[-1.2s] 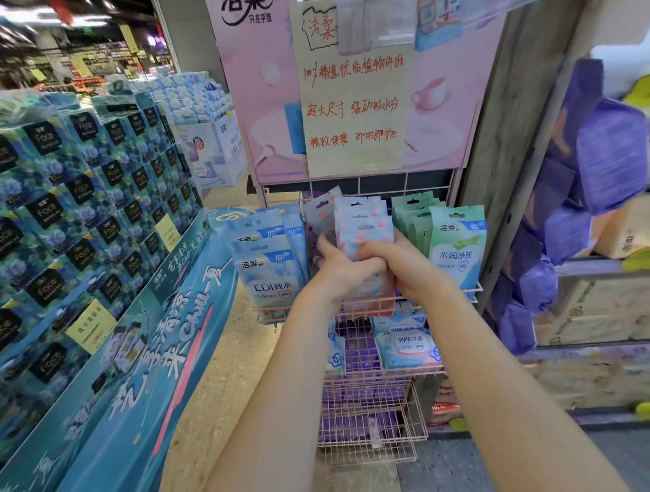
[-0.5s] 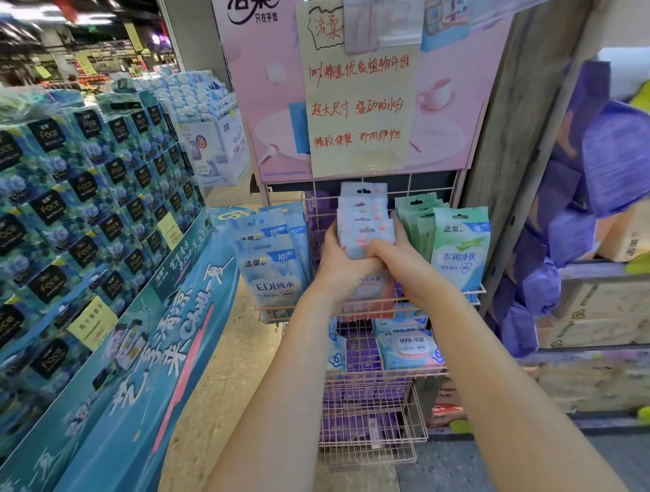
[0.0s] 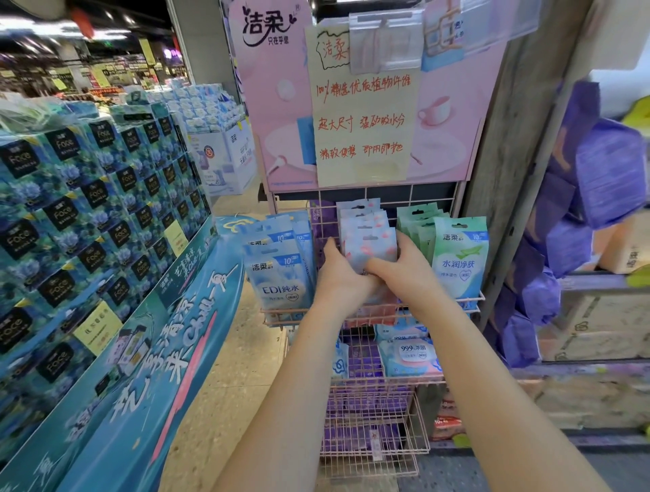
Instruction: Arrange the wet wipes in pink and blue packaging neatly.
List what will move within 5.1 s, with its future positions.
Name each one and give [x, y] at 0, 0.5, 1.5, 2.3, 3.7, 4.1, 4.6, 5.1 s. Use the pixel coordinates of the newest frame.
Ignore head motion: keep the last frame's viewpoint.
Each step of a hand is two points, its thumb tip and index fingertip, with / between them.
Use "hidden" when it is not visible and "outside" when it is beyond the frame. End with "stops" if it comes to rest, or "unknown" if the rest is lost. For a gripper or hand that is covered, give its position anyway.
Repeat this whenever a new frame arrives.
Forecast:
stack of blue wet wipe packs: [279, 269] [279, 269] [285, 262] [284, 257] [295, 260] [291, 259] [296, 264] [296, 264]
left hand: [384, 271]/[337, 239] [272, 293]/[251, 281] [279, 265]/[277, 252] [278, 277]/[272, 241] [301, 286]/[285, 240] [305, 284]/[274, 240] [336, 293]/[320, 242] [404, 360]/[365, 310]
right hand: [366, 268]/[369, 240] [329, 269]/[343, 233] [277, 272]/[283, 256] [280, 274]/[297, 238] [292, 276]/[298, 251] [298, 270]/[307, 246] [375, 279]/[368, 249] [494, 323]/[486, 280]

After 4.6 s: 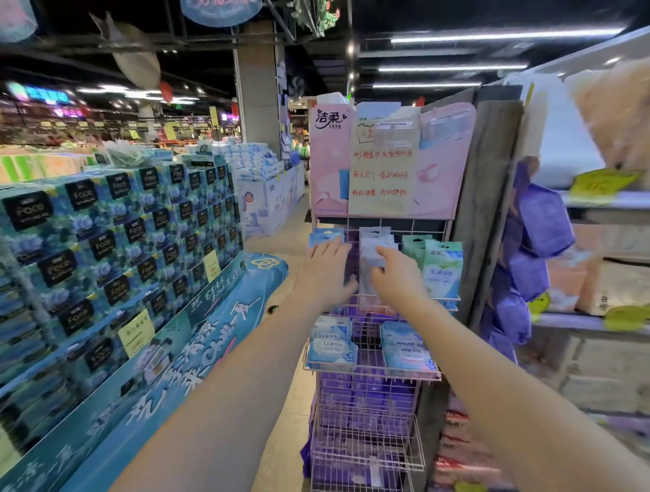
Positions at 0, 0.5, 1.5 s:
left hand: [354, 275]/[347, 243] [393, 306]/[372, 278] [440, 307]/[414, 266]
right hand: [380, 268]/[378, 252] [454, 297]/[453, 275] [451, 297]/[454, 264]

